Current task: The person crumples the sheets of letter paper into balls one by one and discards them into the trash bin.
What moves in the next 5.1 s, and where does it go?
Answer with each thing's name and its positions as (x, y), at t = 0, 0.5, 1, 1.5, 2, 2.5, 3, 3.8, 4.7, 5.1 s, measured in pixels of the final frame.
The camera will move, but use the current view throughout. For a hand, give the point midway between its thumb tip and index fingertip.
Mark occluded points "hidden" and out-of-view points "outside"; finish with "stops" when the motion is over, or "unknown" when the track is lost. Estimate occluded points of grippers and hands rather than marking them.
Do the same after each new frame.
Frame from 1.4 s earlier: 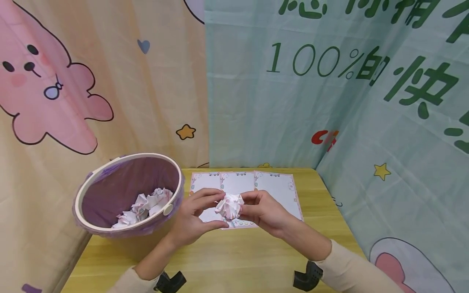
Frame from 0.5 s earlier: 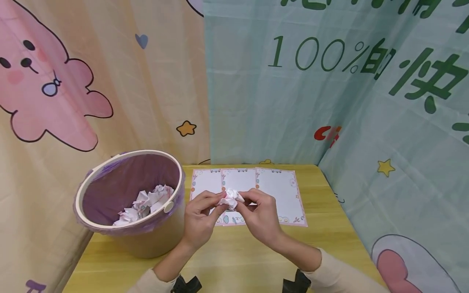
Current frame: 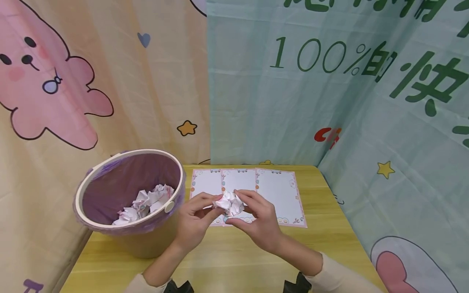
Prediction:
crumpled letter paper ball: (230, 204) (228, 209) (233, 215) (239, 202) (243, 188) (235, 168) (216, 158) (166, 158) (118, 165) hidden
left hand: (222, 206) (223, 213) (226, 219) (231, 205) (236, 190) (220, 170) (140, 165) (73, 197) (74, 202) (75, 203)
right hand: (227, 207) (229, 213) (232, 218) (237, 204) (243, 190) (236, 170) (214, 159) (164, 157) (114, 162) (118, 169)

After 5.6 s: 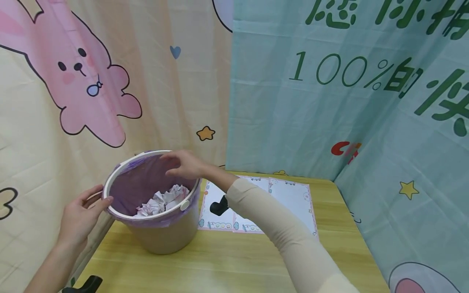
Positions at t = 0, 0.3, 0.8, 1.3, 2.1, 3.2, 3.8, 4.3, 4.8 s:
left hand: (104, 192) (105, 183) (123, 165) (143, 156) (176, 155) (244, 165) (263, 197) (270, 215) (269, 224)
right hand: (160, 167) (171, 164) (191, 157) (214, 153) (245, 156) (287, 165) (306, 188) (311, 217) (308, 219)

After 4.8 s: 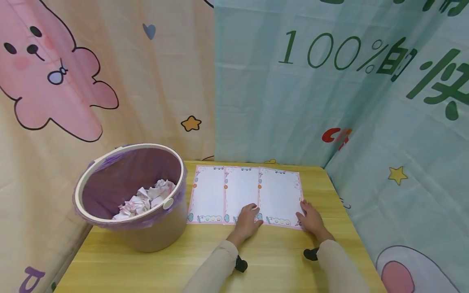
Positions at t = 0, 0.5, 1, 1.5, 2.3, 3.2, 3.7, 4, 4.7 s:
pink-bordered letter paper sheet: (280, 197) (279, 197) (279, 196) (277, 196) (278, 189) (255, 191) (248, 198) (245, 200) (239, 200)
left hand: (260, 216) (260, 216) (260, 217) (259, 206) (247, 203) (224, 200) (218, 199) (220, 192) (228, 186)
right hand: (298, 209) (298, 210) (298, 211) (298, 204) (300, 179) (286, 171) (279, 176) (269, 184) (253, 190)

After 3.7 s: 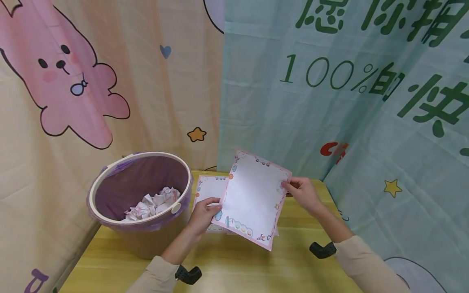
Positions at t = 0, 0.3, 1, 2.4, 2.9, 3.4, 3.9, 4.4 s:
pink-bordered letter paper sheet: (253, 198) (250, 198) (245, 195) (234, 197) (234, 199) (235, 202) (241, 200) (251, 196)
left hand: (221, 205) (224, 198) (232, 192) (231, 192) (229, 191) (236, 191) (239, 193) (235, 199)
right hand: (279, 184) (271, 191) (255, 196) (245, 202) (246, 191) (235, 200) (238, 198) (248, 191)

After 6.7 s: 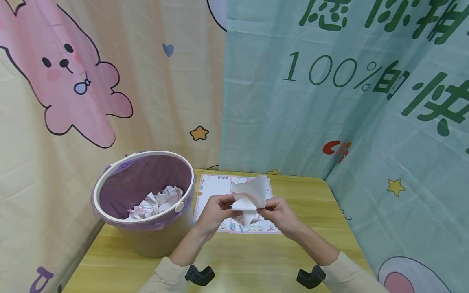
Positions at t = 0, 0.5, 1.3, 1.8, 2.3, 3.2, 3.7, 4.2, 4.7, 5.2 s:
pink-bordered letter paper sheet: (248, 201) (243, 194) (241, 203) (239, 203) (240, 203) (254, 206) (248, 216) (245, 215) (245, 216) (245, 212)
left hand: (242, 205) (232, 206) (230, 206) (232, 205) (233, 207) (240, 207) (240, 210) (238, 214) (243, 216) (235, 210)
right hand: (252, 211) (257, 193) (250, 204) (240, 210) (241, 211) (258, 213) (253, 225) (248, 224) (246, 220) (244, 217)

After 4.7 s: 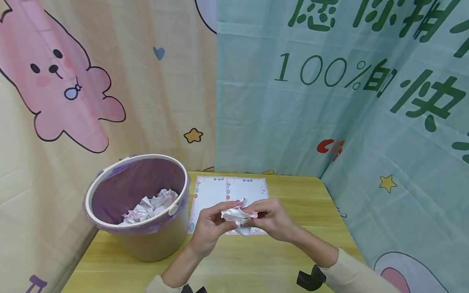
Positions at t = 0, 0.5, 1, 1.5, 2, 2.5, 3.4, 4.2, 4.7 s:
pink-bordered letter paper sheet: (239, 216) (238, 212) (236, 216) (233, 215) (233, 217) (230, 218) (230, 223) (233, 223) (234, 218)
left hand: (237, 216) (228, 210) (223, 212) (221, 213) (219, 215) (216, 217) (222, 223) (223, 221) (227, 213)
right hand: (240, 220) (237, 217) (239, 216) (234, 219) (232, 218) (227, 221) (230, 225) (233, 219) (236, 220)

